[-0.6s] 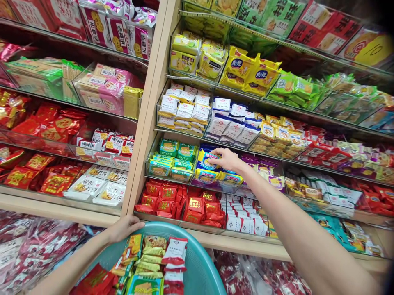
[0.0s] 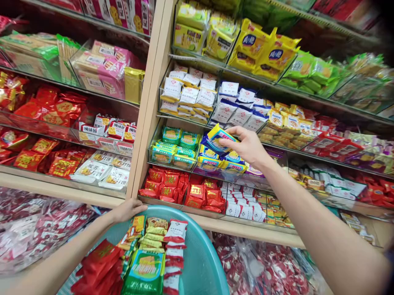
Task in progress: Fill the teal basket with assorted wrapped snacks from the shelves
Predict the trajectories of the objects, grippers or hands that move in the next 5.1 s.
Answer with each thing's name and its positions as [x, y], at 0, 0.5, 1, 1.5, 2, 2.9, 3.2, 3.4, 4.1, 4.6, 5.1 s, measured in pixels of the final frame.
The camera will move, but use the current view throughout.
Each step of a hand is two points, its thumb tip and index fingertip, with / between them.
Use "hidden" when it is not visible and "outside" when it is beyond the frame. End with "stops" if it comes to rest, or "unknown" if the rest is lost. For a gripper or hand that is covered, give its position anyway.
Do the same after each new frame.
teal plastic basket: [151, 266] outside outside outside outside outside outside outside [147, 271] [153, 256] [151, 257]
blue and yellow cracker packet: [220, 138] [191, 273] outside outside outside outside outside outside hidden hidden hidden
right hand: [218, 144]/[220, 139] [186, 271]/[190, 261] outside outside outside outside/[164, 294] outside/[163, 293] outside/[163, 292] outside/[179, 279] [235, 162]/[232, 154] [230, 156]/[230, 147]

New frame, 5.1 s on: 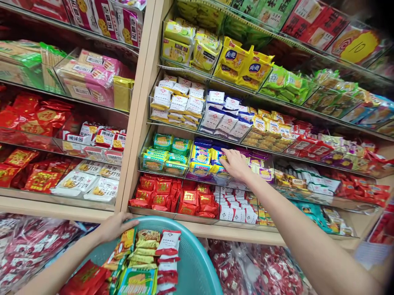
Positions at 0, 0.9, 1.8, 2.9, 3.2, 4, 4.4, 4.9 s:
teal plastic basket: [145, 269] [140, 281] outside outside outside [145, 268] [147, 267] [147, 265]
blue and yellow cracker packet: [219, 157] [230, 153] outside outside outside hidden hidden hidden
right hand: [221, 158]/[221, 149] [228, 156]/[232, 153] outside outside outside [202, 193]/[199, 188] [217, 155]/[221, 146] [215, 155]/[217, 151]

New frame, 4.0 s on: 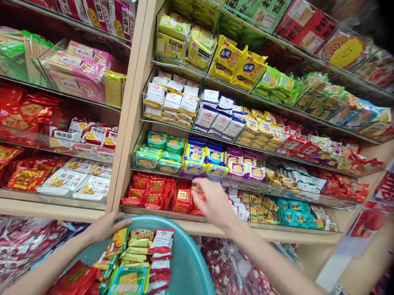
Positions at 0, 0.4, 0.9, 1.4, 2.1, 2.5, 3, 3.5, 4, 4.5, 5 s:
teal plastic basket: [137, 268] [138, 267] [139, 264] [138, 264] [131, 280] outside outside outside [131, 278] [134, 270] [133, 268]
blue and yellow cracker packet: [215, 156] [215, 156] [215, 156] [212, 156] [222, 147] [177, 261] [175, 284] [176, 278] [170, 273] stops
right hand: [195, 192]/[192, 186] [210, 154]/[214, 145] [209, 154]/[211, 150] [212, 156]/[212, 152] [218, 152]/[224, 149] [172, 275]/[177, 266] outside/[169, 281] outside/[169, 284] outside/[164, 285] [201, 162]/[197, 158] [197, 158]/[197, 149]

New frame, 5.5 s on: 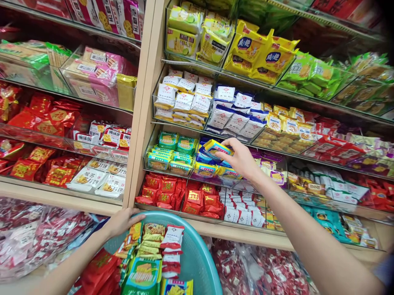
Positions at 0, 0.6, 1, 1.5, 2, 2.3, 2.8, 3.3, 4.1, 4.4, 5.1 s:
teal plastic basket: [146, 266] [140, 289] [141, 284] [146, 269] [149, 258] [149, 257] [149, 257] [149, 258] [149, 260] [148, 261] outside
blue and yellow cracker packet: [217, 149] [188, 292] outside [176, 288] [180, 282] stops
blue and yellow cracker packet: [205, 169] [205, 169] [205, 169] [205, 169] [205, 169] [205, 169] [205, 169] [205, 169] [204, 168] [207, 165] [186, 248]
right hand: [216, 154]/[219, 150] [186, 293]/[191, 276] outside/[184, 285] [180, 293]/[183, 274] [220, 164]/[217, 162] [236, 164]/[231, 162] [232, 175]/[229, 167] [232, 173]/[230, 170] [205, 169]/[206, 168] [207, 163]/[208, 166] [190, 232]/[192, 243]

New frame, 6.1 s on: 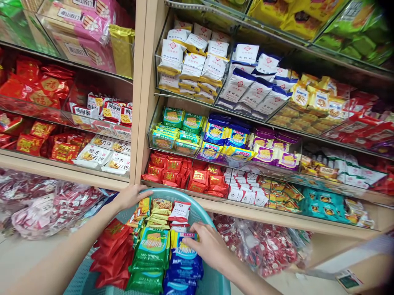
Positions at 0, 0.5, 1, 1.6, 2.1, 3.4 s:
teal plastic basket: [148, 258] [148, 258] [152, 244] [156, 235] [152, 245] [150, 256]
blue and yellow cracker packet: [185, 246] [182, 255] [189, 254] stops
blue and yellow cracker packet: [238, 153] [238, 153] [238, 153] [235, 152] [248, 141] [188, 240]
right hand: [185, 240]/[190, 236] [180, 284]/[182, 239] [184, 257]/[189, 222] [237, 155]/[238, 149] [247, 144]/[247, 141] [186, 237]/[191, 227]

